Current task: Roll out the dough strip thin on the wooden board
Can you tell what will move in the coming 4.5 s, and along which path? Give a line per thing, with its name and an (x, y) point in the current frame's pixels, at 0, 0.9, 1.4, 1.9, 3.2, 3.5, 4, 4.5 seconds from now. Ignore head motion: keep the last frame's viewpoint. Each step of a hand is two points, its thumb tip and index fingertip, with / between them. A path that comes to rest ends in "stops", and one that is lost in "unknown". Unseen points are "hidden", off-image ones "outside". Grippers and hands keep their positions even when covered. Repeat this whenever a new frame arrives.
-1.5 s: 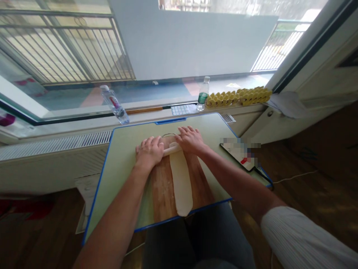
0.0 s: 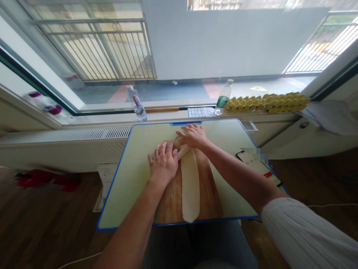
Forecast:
light wooden rolling pin: (182, 152) (180, 151) (181, 152) (178, 149) (179, 155) (187, 152) (188, 152) (191, 146)
left hand: (176, 151)/(172, 144) (173, 149)/(170, 143) (176, 154)/(170, 145) (170, 146)/(167, 140) (173, 151)/(172, 140) (182, 142)/(181, 134) (181, 143)/(181, 135) (187, 138)/(186, 133)
right hand: (177, 131)/(181, 129) (179, 137)/(180, 134) (186, 138)/(187, 133) (179, 132)/(180, 126) (181, 179)/(185, 159) (190, 159)/(196, 146) (187, 162)/(193, 148) (195, 148)/(197, 141)

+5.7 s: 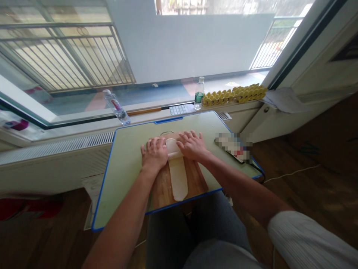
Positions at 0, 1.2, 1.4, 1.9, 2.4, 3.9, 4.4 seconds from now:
light wooden rolling pin: (174, 155) (178, 165) (175, 155) (177, 162) (173, 151) (173, 151) (172, 148)
left hand: (164, 145)/(164, 139) (171, 161)/(167, 150) (169, 144)/(165, 137) (171, 156)/(167, 146) (169, 138)/(164, 132) (167, 139)/(164, 135) (166, 135)/(164, 134)
right hand: (178, 142)/(179, 134) (183, 159)/(186, 147) (178, 142)/(182, 133) (182, 155)/(185, 144) (177, 136)/(181, 128) (178, 140)/(180, 133) (176, 134)/(180, 131)

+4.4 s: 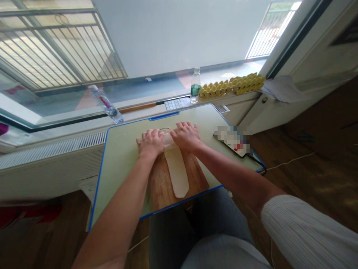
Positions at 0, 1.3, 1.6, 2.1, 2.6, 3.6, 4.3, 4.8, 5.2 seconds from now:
light wooden rolling pin: (169, 146) (172, 155) (170, 151) (169, 145) (169, 152) (167, 147) (169, 146) (167, 138) (170, 147)
left hand: (162, 133)/(160, 131) (168, 156)/(158, 144) (166, 150)/(159, 141) (164, 138)/(159, 133) (160, 146)/(156, 139) (155, 131)/(155, 135) (159, 137)/(158, 134) (157, 125)/(156, 126) (164, 138)/(160, 134)
right hand: (172, 131)/(176, 127) (176, 151)/(181, 138) (174, 146)/(178, 134) (172, 136)/(175, 128) (174, 140)/(177, 133) (169, 131)/(175, 130) (173, 133)/(179, 131) (167, 122)/(173, 122) (174, 137)/(177, 130)

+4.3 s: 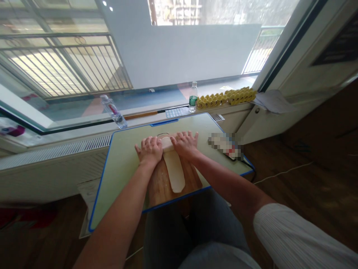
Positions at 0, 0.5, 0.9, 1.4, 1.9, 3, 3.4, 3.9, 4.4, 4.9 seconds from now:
light wooden rolling pin: (168, 149) (166, 142) (169, 149) (167, 141) (168, 149) (169, 152) (172, 161) (169, 150) (171, 159) (169, 149)
left hand: (159, 140)/(158, 138) (158, 130)/(157, 131) (163, 141)/(160, 138) (160, 128)/(158, 129) (163, 145)/(161, 140) (161, 145)/(160, 139) (165, 159)/(160, 150) (163, 140)/(160, 135) (165, 153)/(161, 144) (164, 139)/(160, 134)
right hand: (171, 137)/(178, 136) (167, 128)/(172, 128) (172, 141)/(176, 135) (169, 130)/(173, 125) (172, 144)/(177, 136) (174, 142)/(177, 133) (177, 155)/(181, 145) (168, 137)/(175, 130) (175, 150)/(180, 140) (169, 137)/(175, 129)

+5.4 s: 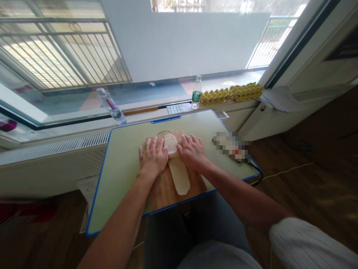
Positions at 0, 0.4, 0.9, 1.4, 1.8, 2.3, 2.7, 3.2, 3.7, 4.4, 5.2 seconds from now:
light wooden rolling pin: (173, 155) (173, 158) (169, 148) (172, 157) (169, 146) (174, 158) (172, 152) (170, 147) (175, 161) (170, 147) (175, 160)
left hand: (166, 147)/(162, 139) (168, 155)/(162, 145) (164, 135)/(159, 132) (168, 152)/(163, 143) (165, 133)/(159, 129) (170, 155)/(162, 145) (169, 145)/(163, 138) (166, 135)/(161, 130) (171, 162)/(165, 150) (164, 133)/(160, 130) (169, 156)/(164, 147)
right hand: (178, 145)/(182, 136) (177, 151)/(181, 140) (171, 133)/(177, 126) (175, 151)/(180, 140) (170, 132)/(177, 125) (176, 153)/(182, 142) (174, 141)/(177, 133) (173, 131)/(177, 125) (181, 156)/(184, 145) (171, 129)/(176, 125) (180, 151)/(182, 143)

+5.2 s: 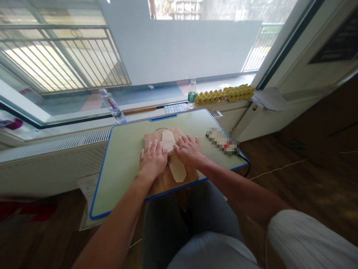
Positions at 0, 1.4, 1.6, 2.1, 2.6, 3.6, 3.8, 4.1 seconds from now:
light wooden rolling pin: (171, 153) (168, 150) (169, 153) (170, 152) (167, 145) (168, 150) (168, 150) (168, 146)
left hand: (165, 149)/(161, 142) (162, 142)/(158, 135) (163, 147)/(159, 139) (163, 146)/(160, 139) (161, 135)/(158, 130) (162, 145)/(159, 140) (161, 144)/(159, 139) (160, 137)/(159, 135)
right hand: (175, 145)/(178, 138) (174, 139)/(177, 129) (175, 144)/(179, 135) (175, 144)/(176, 138) (169, 134)/(173, 126) (171, 142)/(175, 133) (171, 141)/(175, 133) (168, 135)/(173, 130)

